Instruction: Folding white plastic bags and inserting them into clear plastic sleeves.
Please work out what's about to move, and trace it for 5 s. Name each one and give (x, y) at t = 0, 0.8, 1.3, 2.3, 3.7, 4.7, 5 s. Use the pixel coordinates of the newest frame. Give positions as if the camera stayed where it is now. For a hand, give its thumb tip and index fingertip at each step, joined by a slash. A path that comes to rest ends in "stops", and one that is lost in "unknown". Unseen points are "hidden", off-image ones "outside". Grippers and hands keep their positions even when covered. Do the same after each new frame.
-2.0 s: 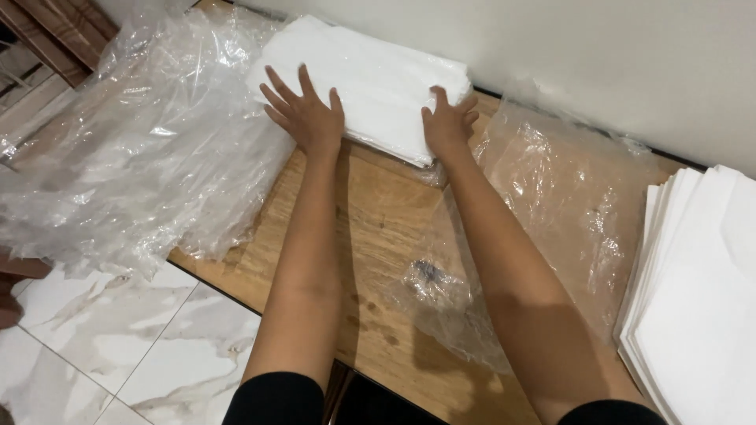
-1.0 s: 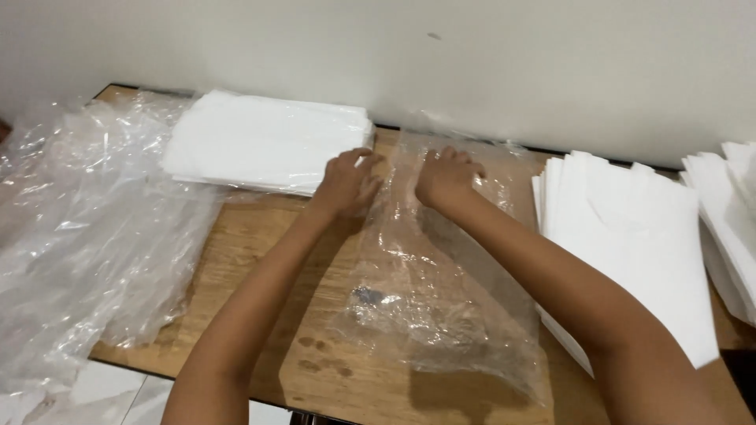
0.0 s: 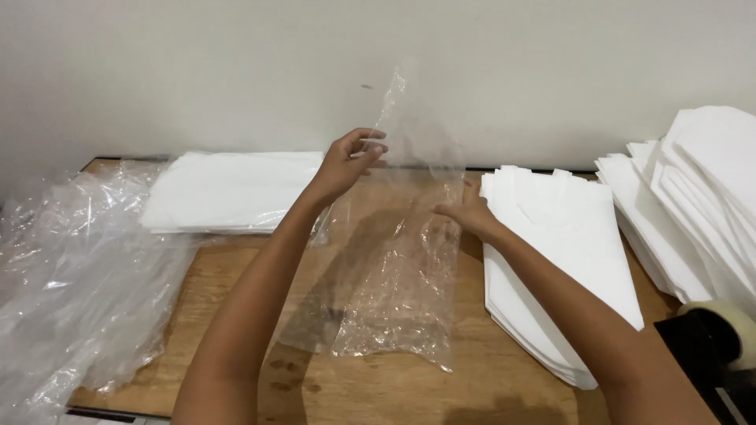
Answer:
clear plastic sleeve: (399, 236) (434, 222) (407, 260) (392, 307) (397, 262) (408, 266) (403, 270)
left hand: (383, 151)/(384, 134) (333, 147)/(338, 166) (322, 229)/(322, 227) (313, 327)/(315, 315) (370, 333)/(370, 321) (375, 343)/(390, 319) (383, 340)/(384, 308)
right hand: (430, 203)/(464, 180) (497, 182)/(513, 181) (480, 248)/(479, 249) (484, 331)/(463, 330) (446, 335)/(432, 305) (432, 336)/(418, 324) (438, 328)/(438, 313)

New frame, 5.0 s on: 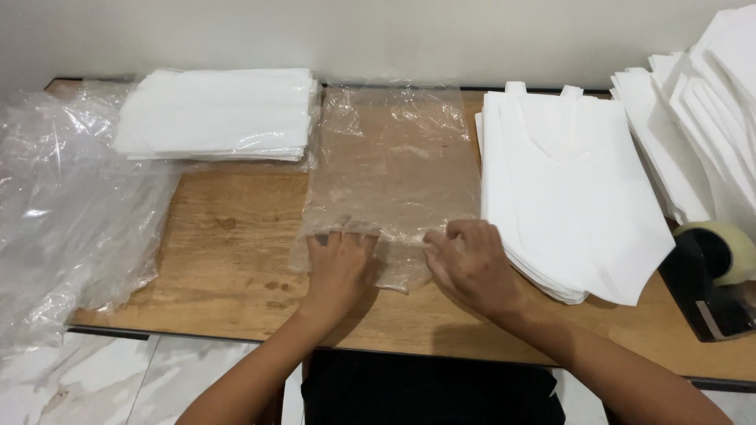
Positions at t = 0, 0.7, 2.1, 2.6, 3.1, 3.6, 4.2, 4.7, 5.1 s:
left hand: (374, 263)/(375, 232) (430, 291)/(432, 286) (453, 251)/(441, 240) (455, 259)/(439, 243) (450, 252)/(446, 249) (455, 263)/(438, 245) (427, 266)/(406, 273) (499, 370)/(485, 364) (535, 153)/(502, 127)
right hand: (429, 251)/(430, 236) (452, 222)/(448, 214) (476, 260)/(465, 224) (478, 260)/(468, 231) (466, 261)/(453, 241) (456, 266)/(461, 223) (464, 264)/(455, 267) (565, 185)/(579, 165) (577, 147)/(607, 130)

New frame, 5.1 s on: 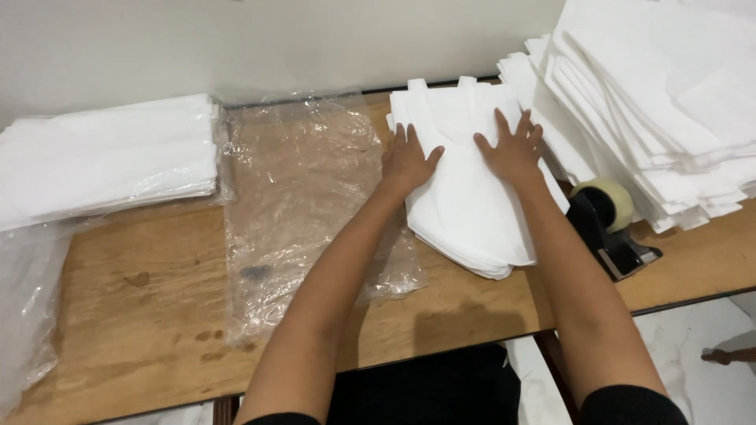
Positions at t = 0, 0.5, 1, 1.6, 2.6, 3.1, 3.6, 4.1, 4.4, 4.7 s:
bunch of white bags: (472, 177) (474, 179) (474, 164) (395, 248) (311, 234) (372, 216) (372, 231) (369, 221) (369, 231) (364, 223)
left hand: (441, 146)/(409, 126) (442, 154)/(418, 140) (415, 109)/(413, 97) (327, 213)/(326, 201) (227, 236)/(261, 217) (300, 266)/(242, 222) (311, 277)/(316, 258) (304, 279)/(316, 264) (304, 280)/(314, 267) (301, 274)/(309, 258)
right hand: (477, 135)/(500, 114) (481, 138)/(501, 125) (508, 125)/(520, 95) (364, 175)/(357, 141) (356, 219)/(363, 192) (417, 163)/(409, 158) (347, 251)/(342, 220) (462, 139)/(468, 110) (385, 210)/(378, 187) (480, 147)/(496, 124)

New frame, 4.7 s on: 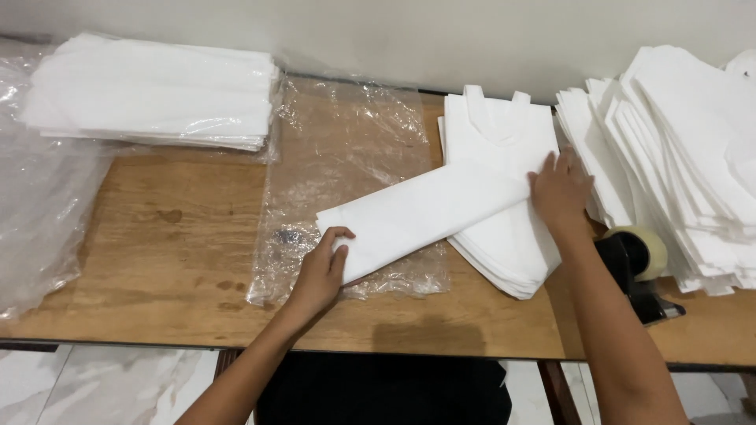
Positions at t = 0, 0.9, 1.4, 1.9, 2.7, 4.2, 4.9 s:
bunch of white bags: (419, 215) (423, 216) (432, 225) (426, 233) (428, 224) (415, 226) (413, 233)
left hand: (341, 250)/(351, 236) (345, 246)/(317, 211) (331, 240)/(353, 227) (346, 256)/(363, 246) (365, 274)/(349, 225) (358, 264)/(316, 210) (359, 268)/(341, 219)
right hand: (531, 172)/(551, 155) (403, 224)/(404, 223) (405, 277)/(390, 272) (379, 279)/(394, 286) (508, 187)/(527, 166) (408, 221)/(386, 179) (385, 334)/(362, 282)

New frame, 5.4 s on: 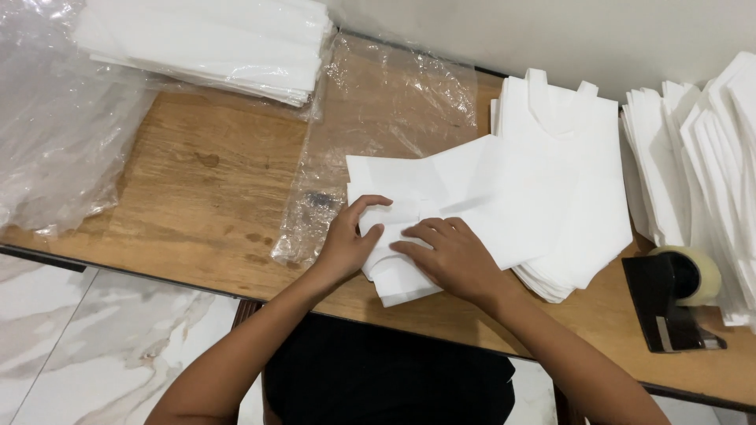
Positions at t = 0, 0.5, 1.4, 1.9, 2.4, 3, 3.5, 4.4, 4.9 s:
left hand: (378, 227)/(389, 200) (398, 245)/(389, 201) (396, 255)/(379, 198) (397, 255)/(383, 200) (397, 260)/(388, 208) (391, 246)/(374, 200) (389, 246)/(366, 181) (384, 232)/(392, 193) (389, 247)/(376, 190)
right hand: (415, 257)/(399, 246) (435, 255)/(413, 233) (518, 176)/(525, 154) (406, 220)/(403, 186) (520, 154)/(543, 121) (417, 189)/(409, 156) (414, 255)/(415, 245) (392, 279)/(391, 249) (434, 226)/(448, 191)

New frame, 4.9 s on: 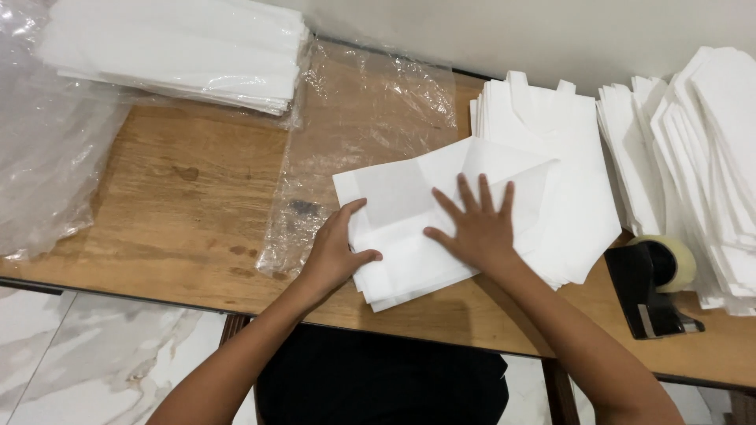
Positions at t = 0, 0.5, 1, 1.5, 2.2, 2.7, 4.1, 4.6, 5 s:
bunch of white bags: (443, 218) (443, 214) (445, 219) (450, 217) (449, 221) (457, 224) (455, 228) (445, 215) (440, 209)
left hand: (379, 254)/(363, 197) (380, 255)/(362, 195) (383, 258)/(364, 197) (388, 258)/(368, 197) (390, 258)/(369, 198) (391, 258)/(372, 198) (380, 242)/(361, 197) (353, 219)/(346, 201) (370, 213)/(364, 206)
right hand: (422, 230)/(434, 194) (475, 186)/(481, 149) (471, 195)/(478, 167) (407, 245)/(410, 202) (513, 182)/(523, 163) (398, 250)/(387, 215) (417, 191)/(405, 156) (424, 238)/(409, 230) (409, 253)/(410, 250)

